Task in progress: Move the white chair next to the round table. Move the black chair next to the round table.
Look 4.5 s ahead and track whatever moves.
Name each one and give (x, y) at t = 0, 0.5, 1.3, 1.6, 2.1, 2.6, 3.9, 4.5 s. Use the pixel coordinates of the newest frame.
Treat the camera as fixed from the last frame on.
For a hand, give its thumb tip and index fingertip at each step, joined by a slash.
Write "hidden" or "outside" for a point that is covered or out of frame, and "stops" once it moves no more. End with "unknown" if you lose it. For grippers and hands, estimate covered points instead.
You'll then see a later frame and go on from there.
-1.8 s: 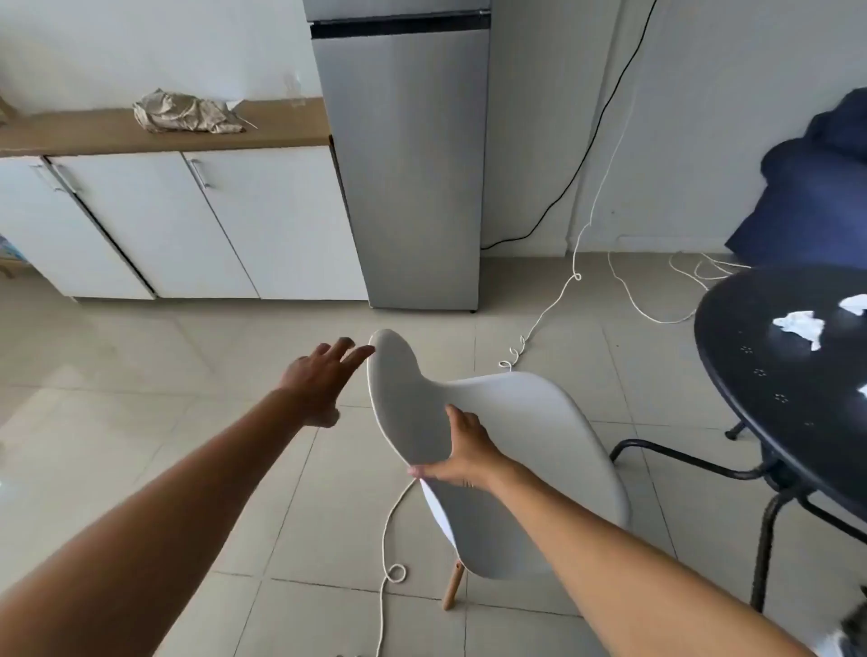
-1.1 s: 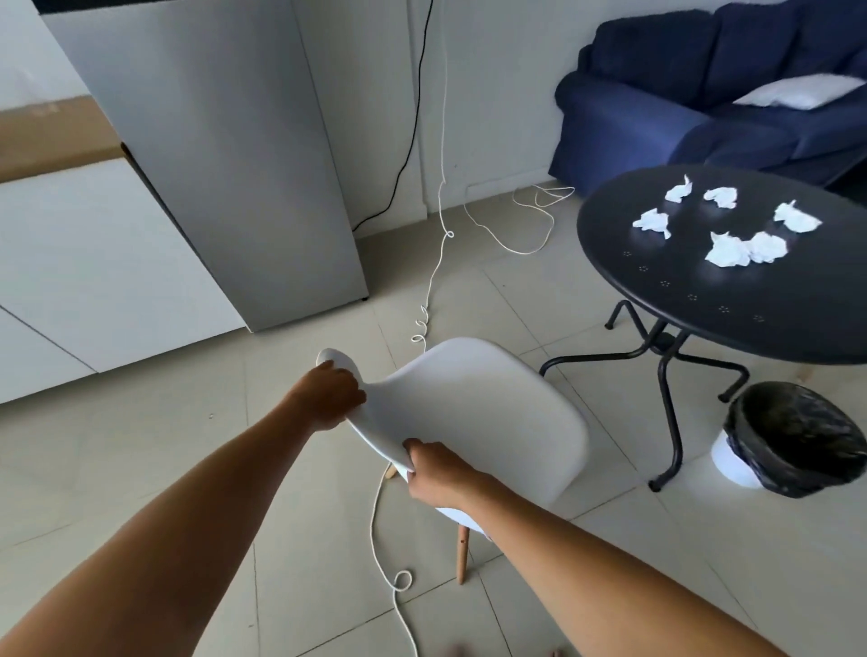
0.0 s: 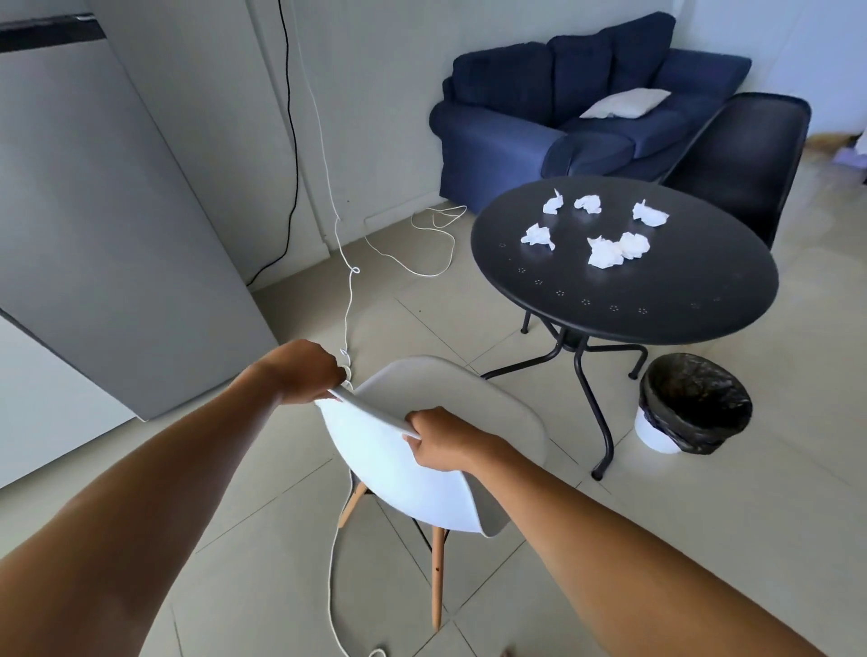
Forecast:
white chair with wooden legs: (428, 444) (422, 421) (401, 424) (421, 426) (474, 405) (505, 383) (489, 390) (489, 390)
left hand: (338, 388)/(327, 373) (376, 359)/(362, 336) (354, 380)/(349, 363) (375, 376)/(370, 360) (403, 390)/(404, 366) (438, 378)/(438, 360) (802, 520)/(757, 483) outside
right hand: (410, 436)/(414, 437) (432, 394)/(439, 397) (405, 425)/(428, 429) (429, 422)/(457, 425) (485, 415)/(510, 414) (524, 406)/(544, 403) outside outside

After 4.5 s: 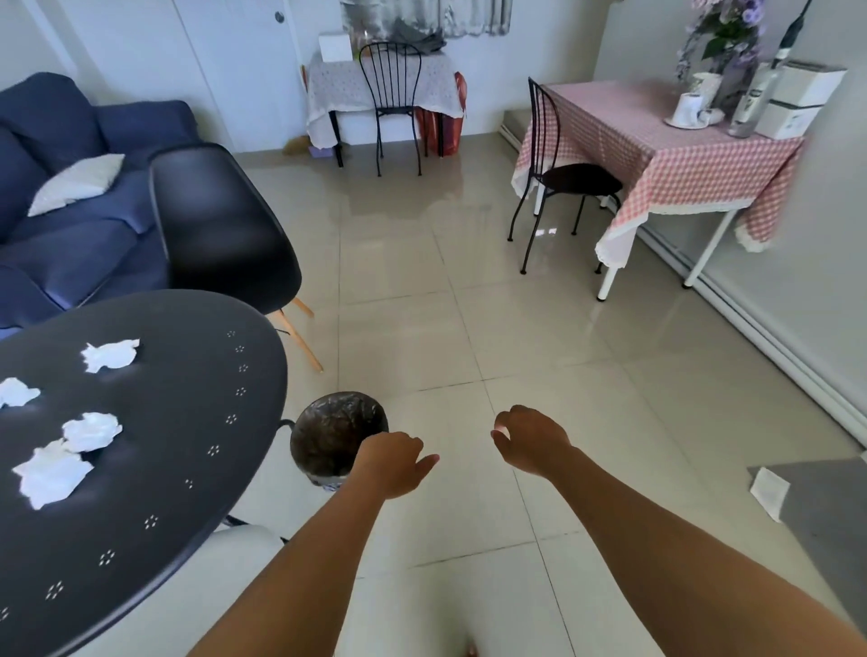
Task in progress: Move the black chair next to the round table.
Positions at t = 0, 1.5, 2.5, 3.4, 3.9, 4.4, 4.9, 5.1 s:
black chair with wooden legs: (224, 233) (224, 233) (224, 233) (224, 233) (224, 233) (224, 233) (225, 247) (227, 257)
left hand: (435, 444)/(407, 448) (374, 213)/(363, 227) (298, 162)/(294, 175) (263, 172)/(272, 183) (243, 170)/(256, 177) (234, 166)/(245, 177) (219, 165)/(223, 173) (219, 164)/(221, 175)
right hand: (495, 420)/(494, 417) (411, 209)/(415, 218) (315, 155)/(321, 158) (241, 157)/(244, 165) (209, 161)/(210, 167) (154, 151)/(163, 153) (164, 165)/(167, 160) (165, 171)/(170, 177)

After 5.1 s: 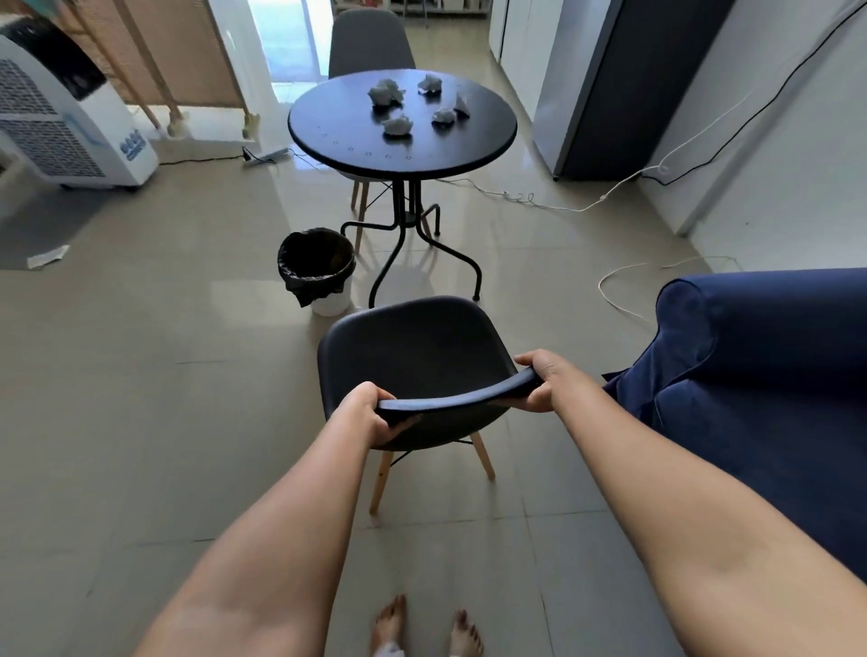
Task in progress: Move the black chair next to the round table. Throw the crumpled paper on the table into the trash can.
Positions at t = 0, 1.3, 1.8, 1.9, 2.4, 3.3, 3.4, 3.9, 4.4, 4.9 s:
black chair with wooden legs: (420, 373) (434, 290) (434, 275) (434, 273) (437, 275) (455, 273) stops
left hand: (400, 410)/(403, 406) (416, 252)/(413, 247) (420, 227)/(417, 222) (420, 226)/(418, 222) (409, 217)/(405, 231) (163, 310)/(157, 308) (141, 301)/(135, 298) (112, 218)/(118, 225) (101, 155)/(109, 166) (176, 107)/(181, 116)
right hand: (509, 369)/(506, 379) (502, 242)/(503, 242) (499, 217)/(499, 218) (498, 215)/(499, 216) (500, 200)/(499, 220) (243, 284)/(245, 293) (224, 278)/(224, 286) (176, 207)/(177, 216) (159, 153)/(153, 153) (213, 110)/(205, 104)

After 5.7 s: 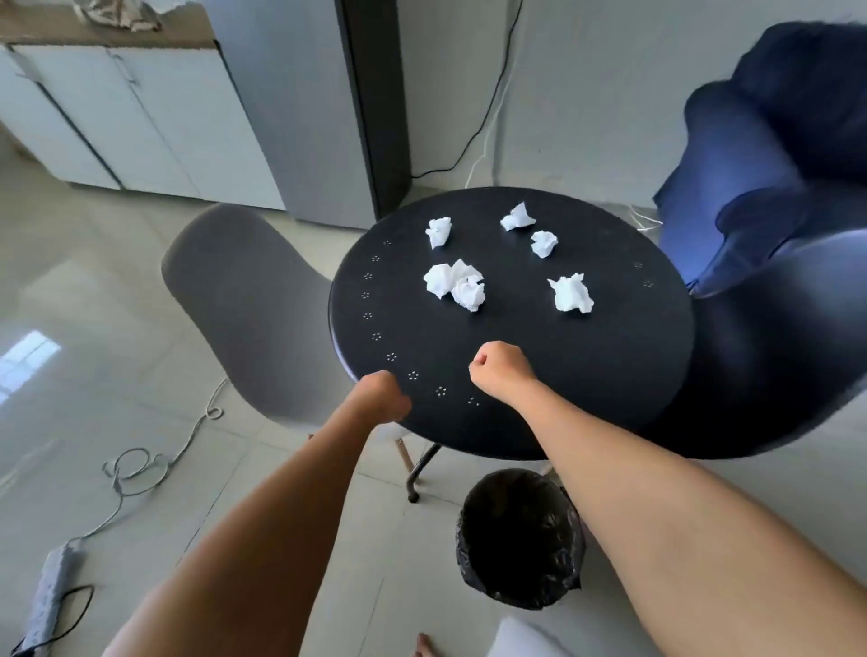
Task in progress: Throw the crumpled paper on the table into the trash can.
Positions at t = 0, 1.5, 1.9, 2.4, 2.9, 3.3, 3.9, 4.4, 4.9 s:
crumpled white paper: (439, 279) (453, 270) (506, 277) (563, 476) (518, 530) (511, 520) (513, 530) hidden hidden
crumpled white paper: (570, 293) (561, 300) (583, 354) (591, 533) (539, 562) (529, 552) (528, 547) hidden hidden
left hand: (402, 395)/(394, 401) (440, 265)/(451, 265) (487, 276)/(504, 272) (546, 467)/(577, 468) (505, 522)/(526, 519) (502, 515)/(519, 510) (502, 539)/(526, 519) (522, 551)/(541, 542) (535, 427)/(540, 420)
right hand: (486, 362)/(483, 371) (568, 302)/(566, 305) (586, 355)/(588, 357) (587, 548)/(586, 534) (539, 572)/(540, 558) (530, 564)/(543, 553) (504, 605)/(521, 591) (547, 608)/(566, 598) (584, 442)/(601, 435)

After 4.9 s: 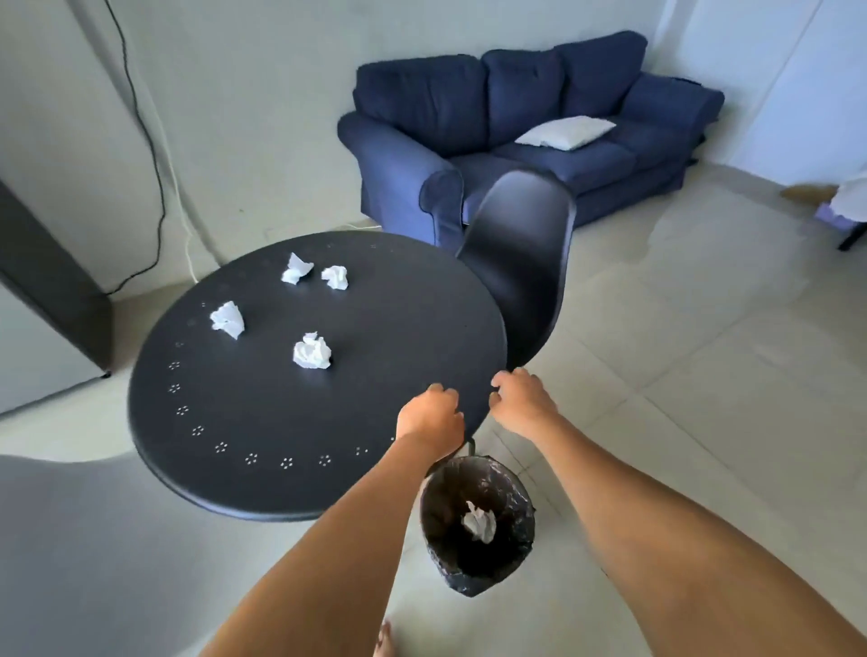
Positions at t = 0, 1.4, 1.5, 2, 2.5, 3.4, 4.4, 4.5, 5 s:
crumpled white paper: (312, 352) (314, 353) (320, 352) (450, 385) (584, 476) (489, 518) hidden hidden hidden
crumpled white paper: (228, 320) (247, 326) (257, 326) (392, 363) (533, 460) (471, 506) hidden hidden hidden
left hand: (457, 407)/(452, 402) (235, 332)/(243, 330) (248, 331)/(257, 328) (380, 368)/(389, 358) (519, 464)/(531, 451) (463, 511)/(471, 498) (498, 497)/(497, 480) (513, 482)/(511, 469) (474, 349)/(469, 346)
right hand: (491, 390)/(493, 378) (315, 353)/(305, 356) (325, 351)/(316, 354) (457, 392)/(450, 398) (590, 485)/(575, 478) (498, 529)/(505, 507) (540, 524)/(543, 504) (553, 502)/(558, 484) (527, 363)/(529, 355)

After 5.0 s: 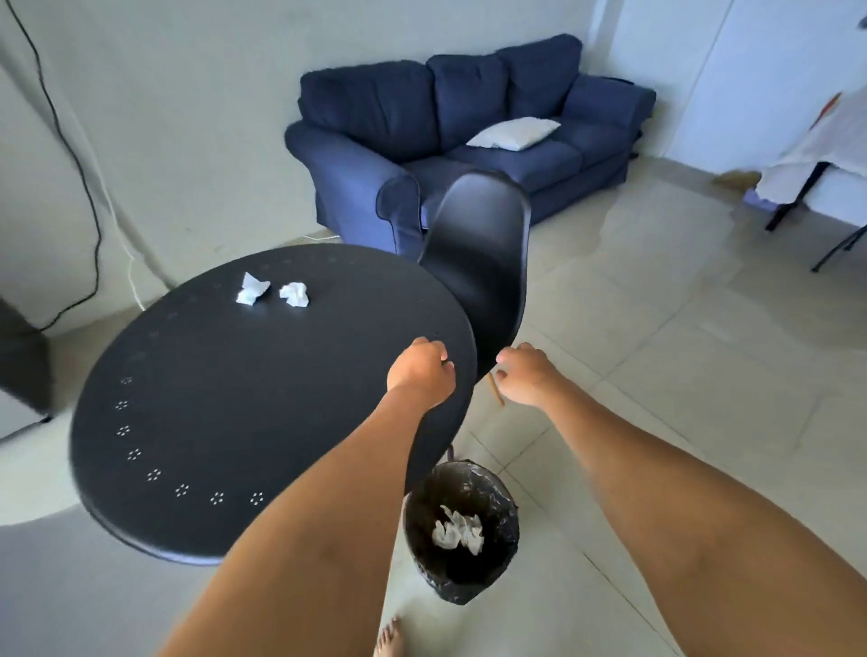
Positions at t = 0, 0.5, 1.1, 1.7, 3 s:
crumpled white paper: (252, 289) (252, 289) (259, 289) (330, 289) (457, 516)
crumpled white paper: (294, 294) (294, 294) (287, 300) (379, 301) (489, 523)
left hand: (445, 358)/(440, 354) (263, 310)/(262, 309) (244, 301)/(256, 283) (322, 298)/(333, 293) (452, 526)/(455, 511)
right hand: (499, 367)/(500, 358) (337, 299)/(339, 289) (290, 299)/(279, 292) (389, 302)/(382, 299) (485, 528)/(484, 511)

